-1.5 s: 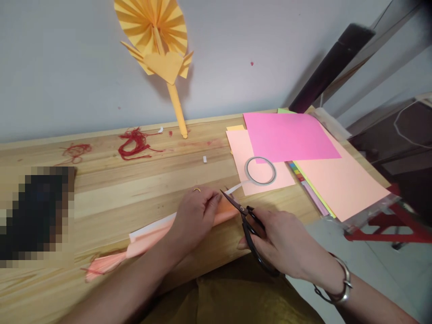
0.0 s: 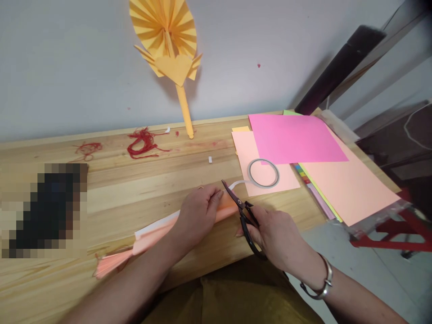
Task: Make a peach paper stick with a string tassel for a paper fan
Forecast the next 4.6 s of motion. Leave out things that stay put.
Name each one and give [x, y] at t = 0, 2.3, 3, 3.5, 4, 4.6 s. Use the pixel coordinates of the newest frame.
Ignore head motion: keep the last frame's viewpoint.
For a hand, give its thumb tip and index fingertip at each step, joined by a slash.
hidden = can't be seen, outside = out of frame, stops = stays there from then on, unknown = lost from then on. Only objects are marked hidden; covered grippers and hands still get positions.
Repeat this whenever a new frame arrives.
black-handled scissors: [245, 216] [274, 155] stops
thin roll of white tape: [263, 173] [263, 173] [234, 181] [238, 184] [241, 178] [245, 181]
rolled peach paper stick with tassel: [165, 232] [181, 222] stops
left hand: [221, 192]/[218, 206] [223, 211]/[231, 207] stops
right hand: [244, 223]/[248, 222] [256, 157]/[262, 161] [223, 171]/[224, 172] [199, 163]/[201, 168] [234, 148]/[234, 154] [251, 156]/[252, 162]

